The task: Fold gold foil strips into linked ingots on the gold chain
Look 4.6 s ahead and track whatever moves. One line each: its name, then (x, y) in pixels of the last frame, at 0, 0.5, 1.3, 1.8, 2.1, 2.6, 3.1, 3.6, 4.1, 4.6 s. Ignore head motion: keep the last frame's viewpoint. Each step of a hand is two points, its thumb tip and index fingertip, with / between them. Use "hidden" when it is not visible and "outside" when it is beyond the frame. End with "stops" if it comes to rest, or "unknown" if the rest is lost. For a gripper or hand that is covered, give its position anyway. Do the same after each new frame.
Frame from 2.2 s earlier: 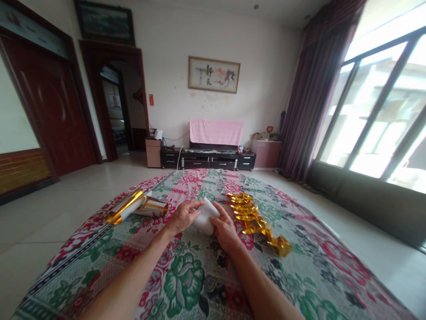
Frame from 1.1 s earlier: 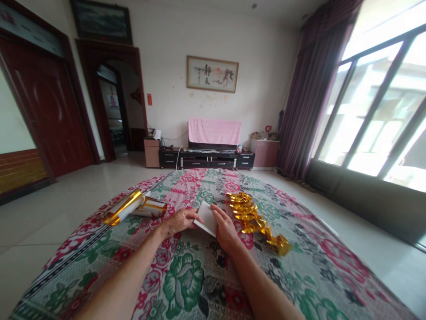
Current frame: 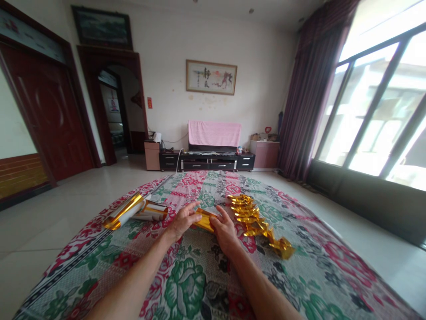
left hand: (202, 216)/(201, 203) (202, 214)/(203, 215) (201, 215)/(204, 213) (201, 214)/(204, 213) (201, 214)/(203, 215) (199, 220)/(202, 223) (200, 220)/(202, 222) (199, 221)/(201, 218) (200, 220)/(202, 223) (202, 227)/(202, 224)
right hand: (212, 216)/(216, 205) (209, 217)/(212, 207) (212, 214)/(208, 216) (213, 214)/(208, 213) (212, 214)/(208, 214) (214, 220)/(211, 227) (212, 220)/(210, 228) (212, 220)/(210, 227) (212, 221)/(211, 224) (210, 228)/(211, 226)

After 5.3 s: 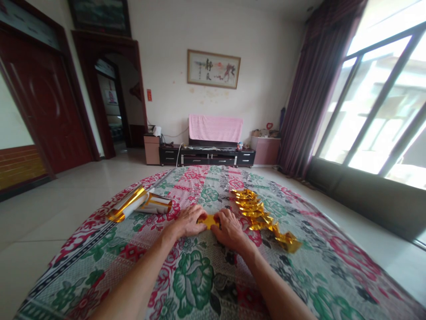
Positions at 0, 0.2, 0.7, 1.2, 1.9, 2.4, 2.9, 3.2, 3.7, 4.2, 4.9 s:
white-backed gold foil sheet: (210, 221) (209, 222) (209, 222) (210, 221) (208, 221) (211, 213) (213, 211) (210, 207) (212, 215) stops
left hand: (204, 226)/(207, 219) (200, 225)/(206, 219) (195, 223)/(206, 220) (206, 226)/(206, 219) (201, 224)/(208, 205) (204, 217)/(203, 198) (210, 209)/(210, 209) (208, 206)/(209, 202) (211, 210)/(212, 207) (207, 207)/(208, 208) (204, 210)/(208, 210)
right hand: (215, 226)/(216, 220) (218, 226)/(216, 221) (222, 228)/(215, 221) (216, 228)/(215, 219) (216, 224)/(214, 216) (219, 219)/(215, 208) (213, 216)/(214, 206) (214, 210)/(217, 201) (218, 210)/(220, 208) (216, 209)/(214, 205) (218, 211)/(214, 209)

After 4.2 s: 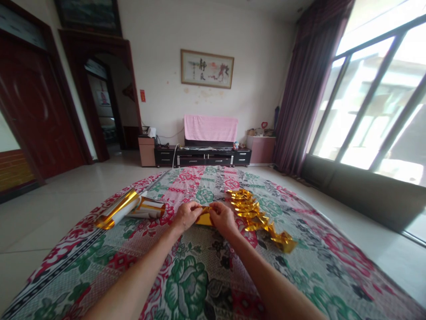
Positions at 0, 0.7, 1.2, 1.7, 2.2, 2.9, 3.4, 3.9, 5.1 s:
left hand: (202, 209)/(203, 210) (199, 212)/(203, 212) (200, 215)/(203, 215) (198, 216)/(202, 217) (198, 217)/(204, 220) (197, 217)/(203, 219) (196, 217)/(201, 220) stops
right hand: (211, 211)/(210, 207) (213, 212)/(210, 210) (214, 213)/(211, 213) (216, 218)/(210, 219) (215, 219)/(210, 221) (215, 221)/(209, 223) stops

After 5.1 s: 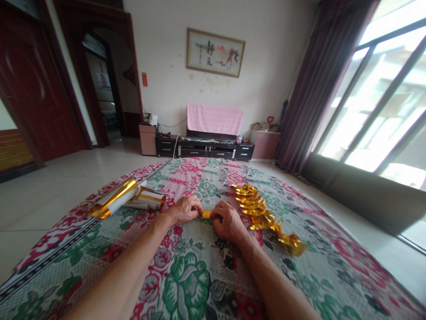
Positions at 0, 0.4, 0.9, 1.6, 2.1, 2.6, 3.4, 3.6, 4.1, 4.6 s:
white-backed gold foil sheet: (206, 213) (207, 214) (207, 214) (206, 214) (206, 214) (205, 214) (210, 201) (213, 199) (211, 206) (210, 210)
left hand: (197, 212)/(202, 216) (197, 212)/(202, 216) (197, 212)/(202, 216) (195, 212)/(202, 216) (199, 215)/(203, 217) (199, 215)/(209, 208) (210, 197)/(209, 202) (210, 201)/(208, 206) (206, 206)/(206, 210) (207, 206)/(207, 210)
right hand: (219, 219)/(211, 220) (219, 216)/(211, 220) (220, 216)/(211, 219) (214, 214)/(213, 218) (214, 215)/(212, 217) (209, 214)/(208, 215) (215, 198)/(218, 189) (218, 199)/(218, 192) (216, 202)/(215, 199) (215, 202)/(215, 201)

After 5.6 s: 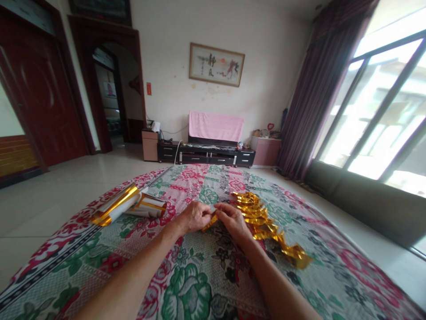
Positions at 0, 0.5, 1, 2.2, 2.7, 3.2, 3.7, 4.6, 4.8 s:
left hand: (208, 216)/(209, 221) (206, 217)/(209, 220) (204, 214)/(207, 215) (200, 217)/(204, 220) (199, 217)/(204, 219) (200, 217)/(204, 219) (199, 218)/(204, 219) (200, 211)/(210, 205) (201, 209)/(210, 200)
right hand: (217, 211)/(214, 208) (220, 208)/(217, 210) (220, 208)/(217, 208) (217, 214)/(214, 217) (217, 215)/(215, 215) stops

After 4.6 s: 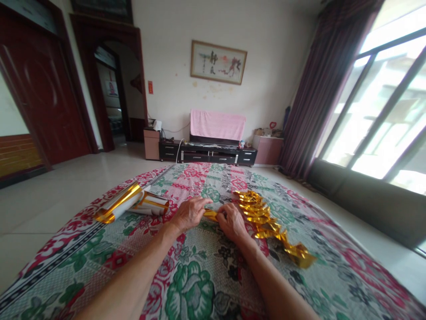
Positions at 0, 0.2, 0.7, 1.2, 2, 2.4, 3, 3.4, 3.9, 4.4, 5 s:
left hand: (202, 210)/(212, 203) (203, 207)/(212, 199) (205, 206)/(207, 206) (206, 206)/(209, 205) (204, 210)/(208, 209) (203, 212)/(206, 213) (202, 213)/(206, 212) (203, 214)/(208, 215) stops
right hand: (222, 213)/(219, 214) (223, 211)/(219, 212) (223, 208)/(219, 209) (223, 206)/(220, 204) (222, 209)/(218, 211) (221, 212)/(217, 215) stops

